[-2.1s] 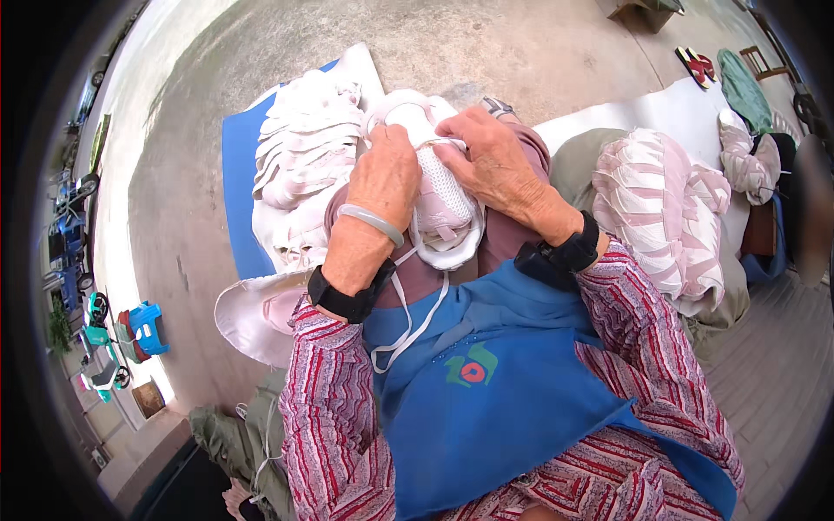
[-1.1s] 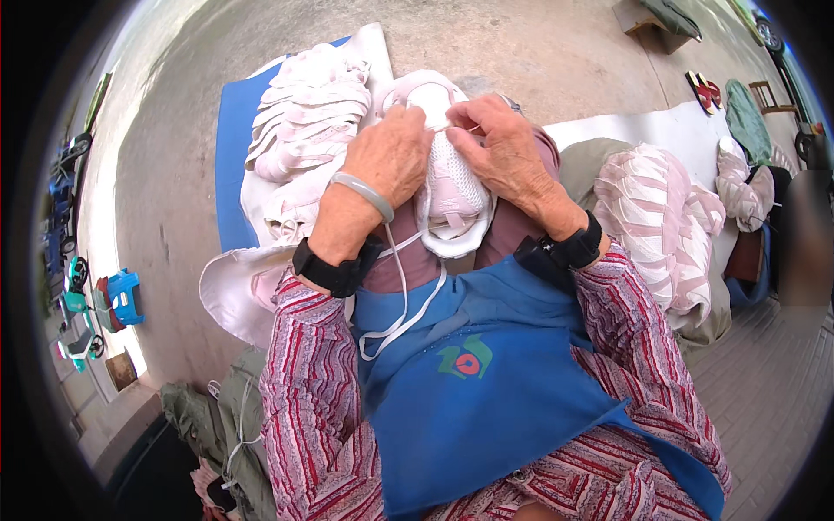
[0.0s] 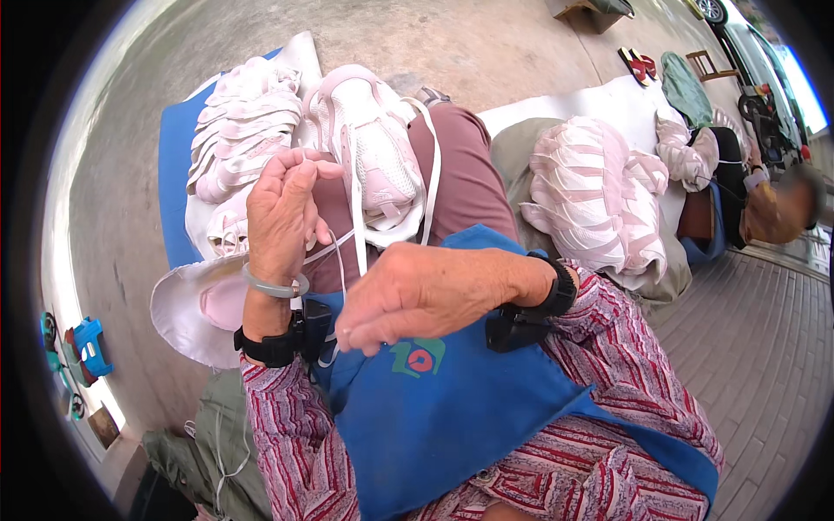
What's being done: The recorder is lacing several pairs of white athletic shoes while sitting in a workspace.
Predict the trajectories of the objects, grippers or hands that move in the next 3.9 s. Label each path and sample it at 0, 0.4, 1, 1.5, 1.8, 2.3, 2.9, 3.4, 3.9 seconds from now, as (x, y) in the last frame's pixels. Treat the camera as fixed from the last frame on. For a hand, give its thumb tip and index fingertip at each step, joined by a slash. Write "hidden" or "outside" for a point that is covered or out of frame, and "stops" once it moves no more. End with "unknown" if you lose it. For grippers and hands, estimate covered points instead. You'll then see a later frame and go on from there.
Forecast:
white flat shoelace: (354, 234) (360, 220) (288, 173) (252, 204) (239, 216) (321, 203) (391, 224) (350, 136) (356, 130)
left hand: (308, 159)/(314, 149) (341, 167)/(360, 168) (172, 227)/(198, 214) unknown
right hand: (360, 321)/(362, 320) (348, 170)/(343, 162) (424, 121)/(415, 115) (410, 163)/(406, 146) (420, 147)/(419, 127) (376, 239)/(369, 223) (601, 97)/(579, 92) (555, 83)/(549, 61) (391, 130)/(387, 120)

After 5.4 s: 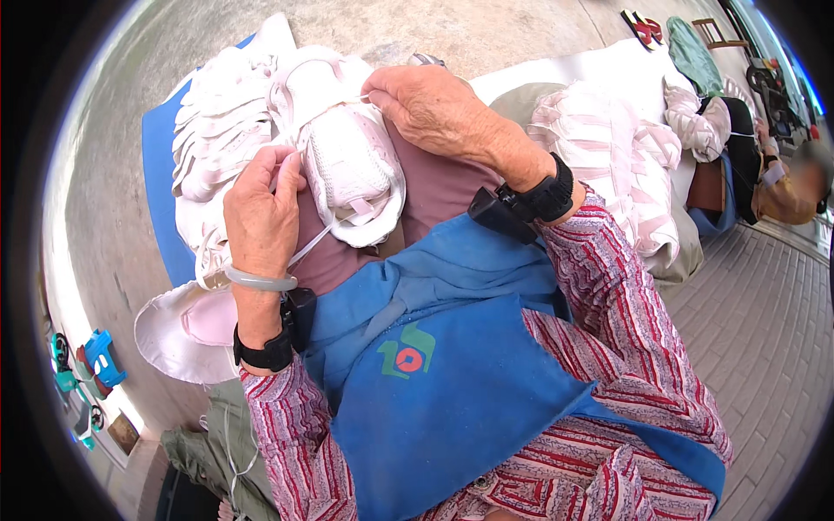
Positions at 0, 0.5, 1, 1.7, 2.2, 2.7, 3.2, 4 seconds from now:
white and pink sneaker upper: (341, 147) (341, 147) (341, 147) (343, 149) (341, 148) (334, 149) (339, 138) (338, 129)
white flat shoelace: (328, 109) (321, 115) (314, 117) (326, 114) (328, 113) (321, 115) (325, 104) (310, 105)
left hand: (291, 157)/(293, 155) (281, 144)/(278, 144) (279, 134)/(278, 134) (295, 120)/(298, 134) (300, 121)/(303, 135) (299, 153)/(289, 133) (312, 136)/(288, 112) (307, 127)/(287, 100)
right hand: (373, 99)/(368, 94) (358, 99)/(361, 94) (353, 100)/(357, 92) (359, 99)/(366, 93) (350, 118)/(363, 99) (359, 133)/(366, 113) (364, 121)/(366, 110) (364, 115)/(347, 103)

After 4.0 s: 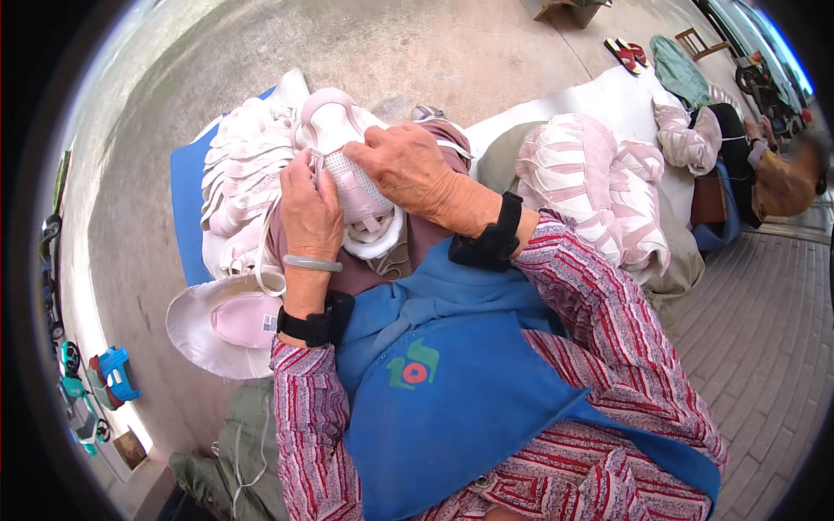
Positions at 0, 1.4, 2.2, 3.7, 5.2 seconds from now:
white and pink sneaker upper: (349, 173) (363, 159) (355, 156) (358, 168) (357, 172)
white flat shoelace: (326, 154) (322, 170) (378, 266) (354, 248) (362, 223)
left hand: (324, 172)/(308, 149) (334, 164)/(332, 158) (359, 152)/(389, 163) (360, 178)/(377, 196) (357, 223)/(365, 234)
right hand: (370, 162)/(356, 152) (346, 166)/(352, 160) (425, 399)/(444, 378) (359, 299)/(373, 292) (371, 164)/(370, 146)

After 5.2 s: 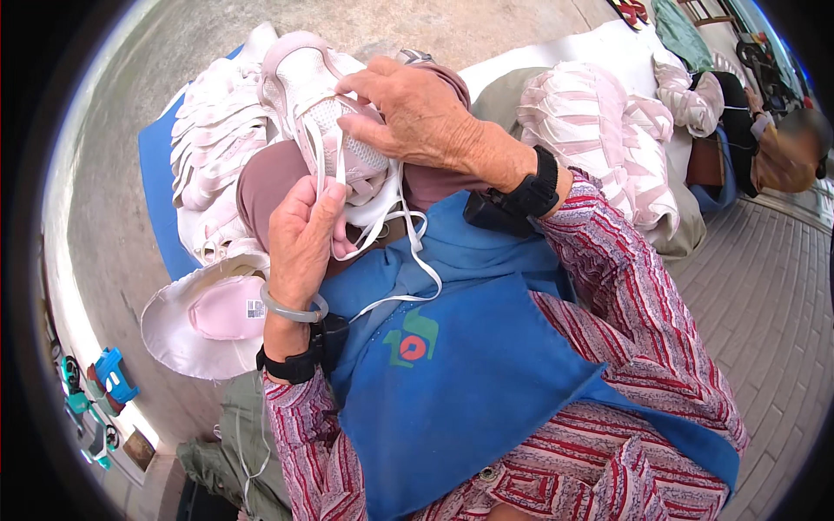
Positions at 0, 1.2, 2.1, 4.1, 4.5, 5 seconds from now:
white and pink sneaker upper: (332, 124) (340, 130) (342, 130) (327, 120) (319, 120) (315, 117)
white flat shoelace: (341, 182) (291, 236) (165, 207) (342, 135) (347, 134) (348, 143)
left hand: (336, 184)/(345, 194) (176, 206)/(210, 196) (96, 308)/(115, 303) (372, 165)/(390, 175) (392, 175)/(409, 182) (369, 172)/(401, 209)
right hand: (348, 113)/(347, 93) (387, 122)/(383, 129) (398, 237)/(391, 234) (371, 140)/(368, 132) (372, 120)/(371, 132) (337, 137)/(338, 152)

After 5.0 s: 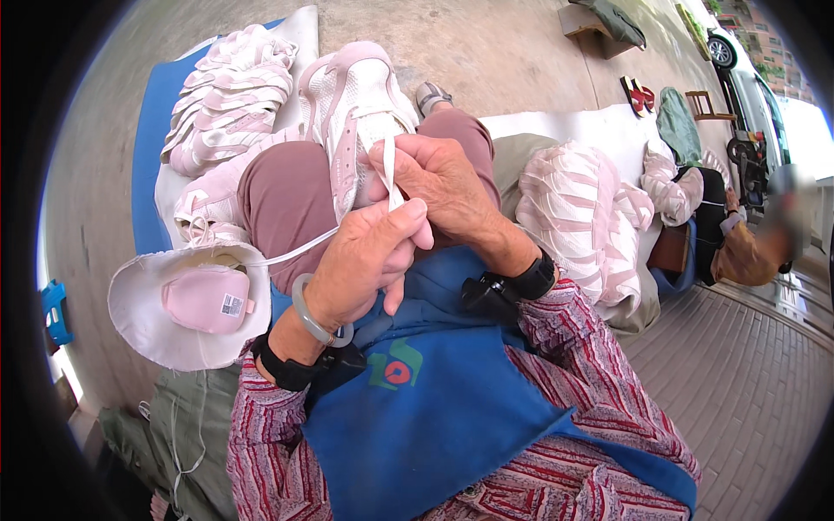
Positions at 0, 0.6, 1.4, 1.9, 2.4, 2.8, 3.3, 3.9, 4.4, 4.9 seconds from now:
white and pink sneaker upper: (362, 128) (384, 150) (384, 150) (384, 150) (384, 150) (377, 157) (380, 154) (383, 154) (385, 147) (397, 161)
white flat shoelace: (391, 167) (378, 123) (369, 122) (350, 122) (348, 116) (348, 120) (340, 128) (337, 136) (336, 137) (345, 132)
left hand: (409, 202)/(423, 245) (213, 211)/(243, 258) unknown
right hand: (380, 156)/(371, 170) (469, 115)/(457, 125) (510, 98)/(509, 99) (433, 205)/(432, 194) (422, 180)/(425, 164) (397, 168)/(415, 155) (398, 177)/(412, 166) (391, 175)/(409, 160) (382, 182)/(400, 169) (437, 148)/(440, 130)

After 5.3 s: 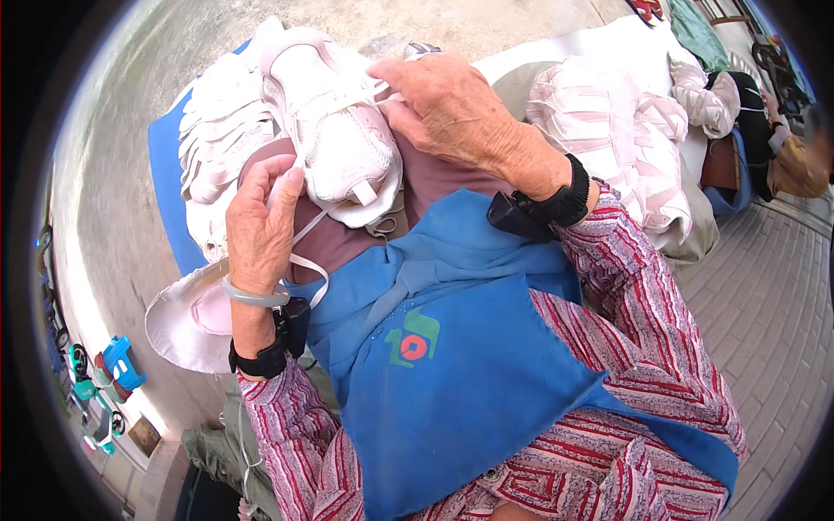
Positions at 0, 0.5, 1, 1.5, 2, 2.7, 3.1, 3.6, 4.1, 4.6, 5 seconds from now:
white and pink sneaker upper: (336, 128) (336, 128) (336, 128) (336, 128) (336, 128) (342, 120) (333, 121) (333, 119) (336, 114) (320, 98) (320, 101)
white flat shoelace: (319, 111) (317, 114) (315, 109) (328, 104) (332, 103) (327, 98) (324, 102) (320, 106) (332, 103) (324, 182) (327, 188)
left hand: (298, 168)/(296, 163) (278, 162)/(279, 174) (255, 173)/(263, 165) (285, 136)/(295, 139) (292, 126)/(298, 131) (302, 125)/(289, 116) (300, 143)/(285, 112) (298, 133)/(297, 113) (324, 131)/(322, 125) (317, 122)/(304, 119) (309, 123)/(304, 118)
right hand: (391, 102)/(383, 84) (400, 88)/(402, 79) (398, 91)/(391, 80) (386, 81)/(384, 73) (387, 81)/(384, 80) (365, 98)/(378, 84) (371, 123)/(382, 98) (376, 113)/(361, 98) (361, 117)/(360, 109) (327, 142)/(325, 128) (333, 136)/(331, 127)

